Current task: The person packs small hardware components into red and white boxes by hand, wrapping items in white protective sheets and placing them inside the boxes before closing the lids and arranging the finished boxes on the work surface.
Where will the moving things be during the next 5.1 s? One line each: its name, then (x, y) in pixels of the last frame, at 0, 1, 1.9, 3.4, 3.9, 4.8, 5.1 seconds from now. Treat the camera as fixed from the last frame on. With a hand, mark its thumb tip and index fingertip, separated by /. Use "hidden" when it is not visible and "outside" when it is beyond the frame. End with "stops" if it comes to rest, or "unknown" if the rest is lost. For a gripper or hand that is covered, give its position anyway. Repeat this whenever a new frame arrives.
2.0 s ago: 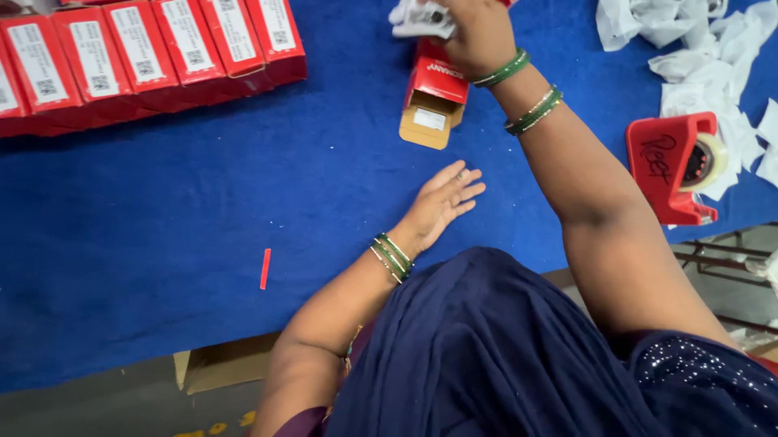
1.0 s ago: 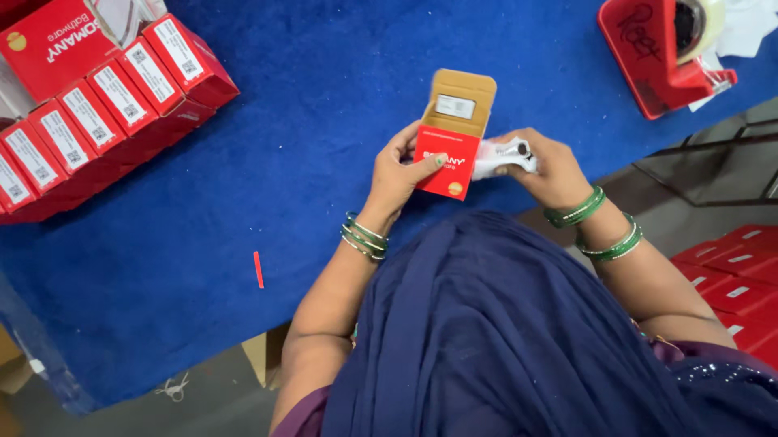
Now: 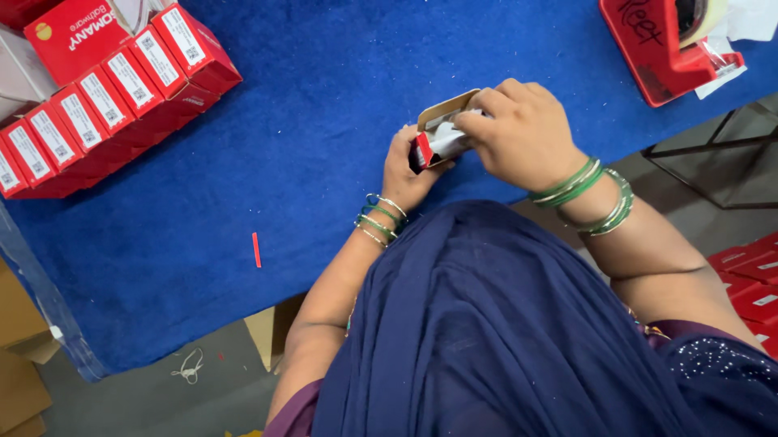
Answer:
red Somany box: (440, 131) (432, 126) (445, 131) (455, 125) (437, 136) stops
left hand: (449, 163)/(424, 129) (440, 159)/(414, 114) (418, 143)/(437, 141) (462, 147)/(462, 131) (451, 150)/(446, 138) (447, 147)/(440, 139) (447, 145)/(441, 136)
right hand: (470, 136)/(455, 124) (438, 188)/(432, 134) (464, 152)/(445, 130) (670, 182)/(647, 172) outside (754, 85)/(749, 94) (751, 81)/(754, 77)

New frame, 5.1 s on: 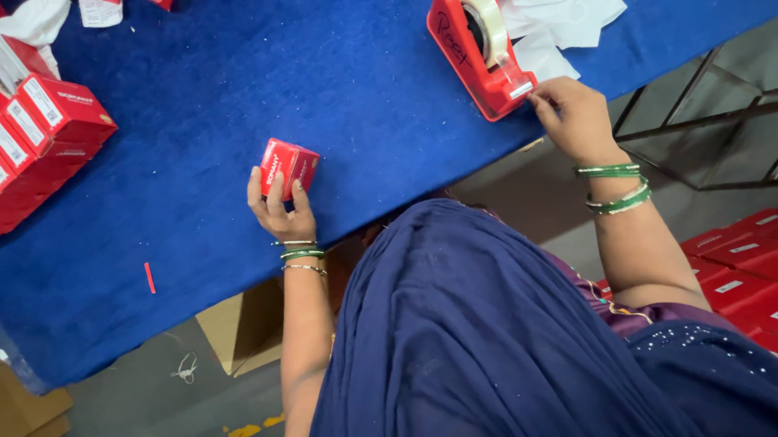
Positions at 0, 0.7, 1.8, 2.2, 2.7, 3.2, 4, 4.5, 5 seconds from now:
red Somany box: (288, 169) (297, 154) (279, 161) (182, 177) outside outside outside stops
red Somany box: outside outside outside outside outside outside outside outside (327, 72)
strip of clear tape: (525, 90) (292, 138) hidden hidden hidden hidden hidden hidden hidden
left hand: (294, 180)/(278, 174) (308, 177)/(290, 168) (269, 174)/(259, 164) (188, 181)/(135, 181) outside outside (83, 62)/(35, 39) outside outside
right hand: (535, 100)/(537, 96) (297, 163)/(288, 132) (328, 178)/(321, 154) (335, 165)/(326, 150) (357, 150)/(350, 137) (365, 131)/(360, 121) (364, 127)/(361, 116) (372, 140)/(364, 132) (377, 149)/(371, 142)

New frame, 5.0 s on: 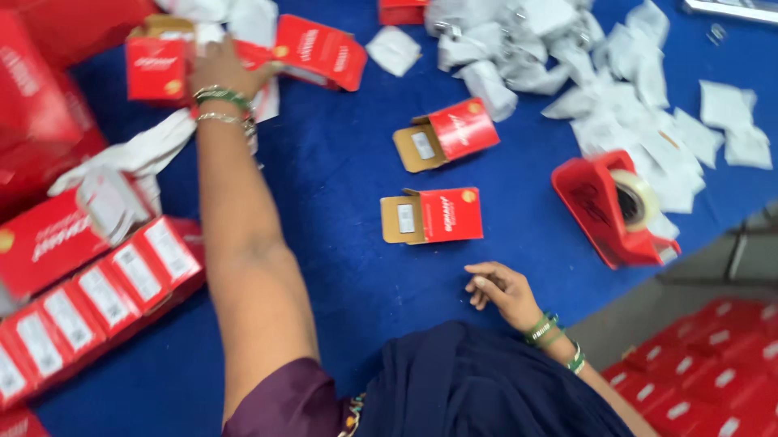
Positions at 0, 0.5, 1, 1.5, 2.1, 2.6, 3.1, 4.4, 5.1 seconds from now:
red Somany box: (247, 58) (303, 262) stops
red Somany box: (320, 51) (339, 86) (377, 194) stops
red Somany box: (159, 63) (159, 63) outside (412, 93) (420, 241) (391, 225) (414, 262) (455, 322) (493, 256)
left hand: (281, 63)/(228, 33) (370, 44)/(341, 20) (206, 3)/outside (430, 105)/(395, 68) (458, 311)/(429, 280) (393, 330)/(370, 319) (430, 279)/(395, 244) (456, 337)/(431, 300) (422, 351)/(405, 327)
right hand: (481, 280)/(470, 270) (486, 270)/(477, 259) (499, 258)/(492, 246) (487, 232)/(479, 224) (461, 222)/(449, 208) (433, 237)/(422, 219) (457, 268)/(441, 250) (658, 121)/(652, 112) (670, 159)/(689, 126)

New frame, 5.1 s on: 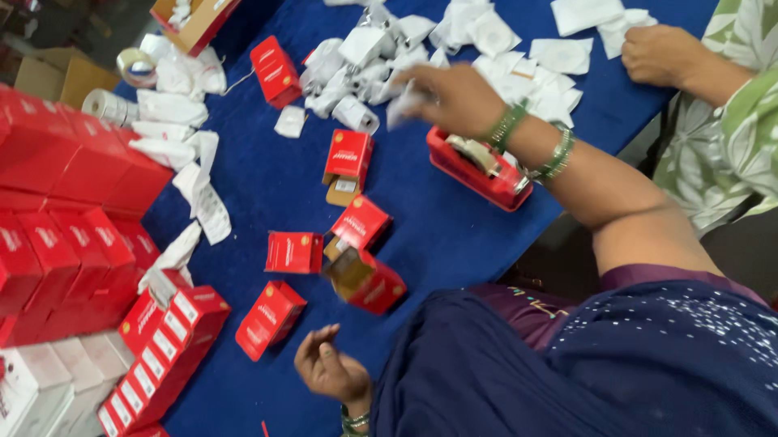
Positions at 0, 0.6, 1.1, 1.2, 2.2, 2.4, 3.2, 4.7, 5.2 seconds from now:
red Somany box: (365, 279) (365, 279) (365, 279) (365, 279) (365, 279) (365, 279) (358, 249) (376, 253) (389, 257)
small white packet: (407, 106) (364, 318) (343, 311) (339, 308) (367, 273) (378, 266) (324, 231) hidden hidden
metal part in white sleeve: hidden hidden hidden hidden (366, 172) (368, 237) (330, 220) (380, 257) hidden
left hand: (322, 345)/(308, 332) (349, 303)/(348, 290) (331, 316)/(325, 309) (330, 315)/(322, 308) (360, 280)/(354, 275) (372, 260)/(355, 250) (382, 262)/(331, 262) (396, 269)/(364, 256) (381, 259)/(381, 249)
right hand: (408, 116)/(397, 87) (399, 193)/(382, 180) (391, 77)/(387, 75) (389, 86)/(379, 79) (366, 153)/(374, 148) (376, 227)/(380, 220) (341, 227)/(337, 207) (384, 229)/(373, 224) (395, 259)/(382, 259)

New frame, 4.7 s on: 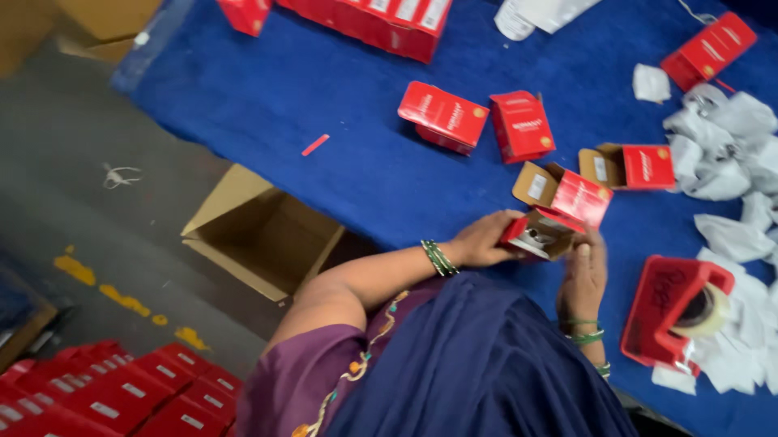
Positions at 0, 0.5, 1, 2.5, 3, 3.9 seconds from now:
red Somany box: (541, 235) (542, 251) (545, 253) (524, 250) (525, 252) (553, 247)
strip of clear tape: hidden hidden hidden (683, 324) (670, 349) (557, 253)
left hand: (521, 256)/(522, 217) (525, 237)/(541, 237) (527, 263)/(545, 249) (510, 256)/(517, 250) (512, 259)/(518, 253) (532, 262)/(538, 243)
right hand: (583, 245)/(577, 227) (544, 258)/(547, 249) (546, 268)/(552, 259) (683, 333)/(673, 329) (668, 360)/(656, 357) (554, 266)/(558, 241)

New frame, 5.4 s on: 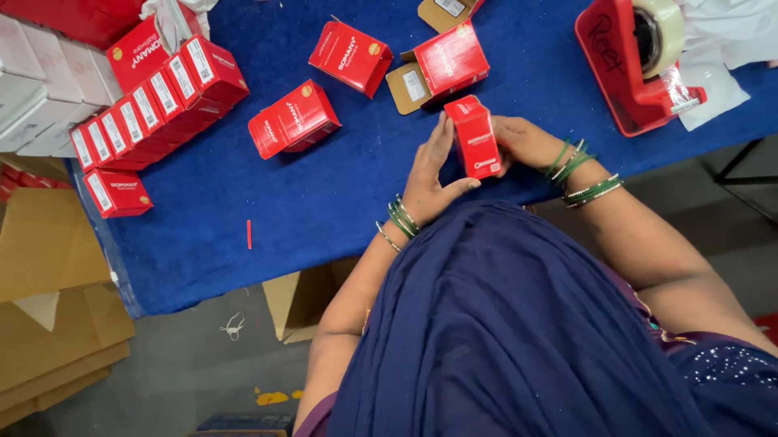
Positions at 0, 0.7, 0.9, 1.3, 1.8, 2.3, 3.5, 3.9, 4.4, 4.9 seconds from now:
red Somany box: (474, 137) (480, 154) (461, 166) (462, 164) (458, 170) (461, 177) (454, 186) (461, 161) (443, 145) (459, 156)
left hand: (477, 188)/(445, 117) (483, 189)/(447, 122) (468, 184)/(444, 132) (460, 178)/(440, 145) (425, 153)/(432, 150) (430, 159)/(434, 156) (436, 166)/(438, 171) (412, 155)/(421, 152) (442, 177)/(430, 128) (456, 181)/(445, 121)
right hand: (489, 123)/(470, 130) (485, 134)/(469, 140) (488, 141)/(464, 138) (490, 176)/(468, 143) (484, 185)/(466, 151) (481, 195)/(463, 157) (476, 215)/(458, 165) (480, 196)/(472, 144) (473, 184)/(475, 133) (476, 169)/(477, 159)

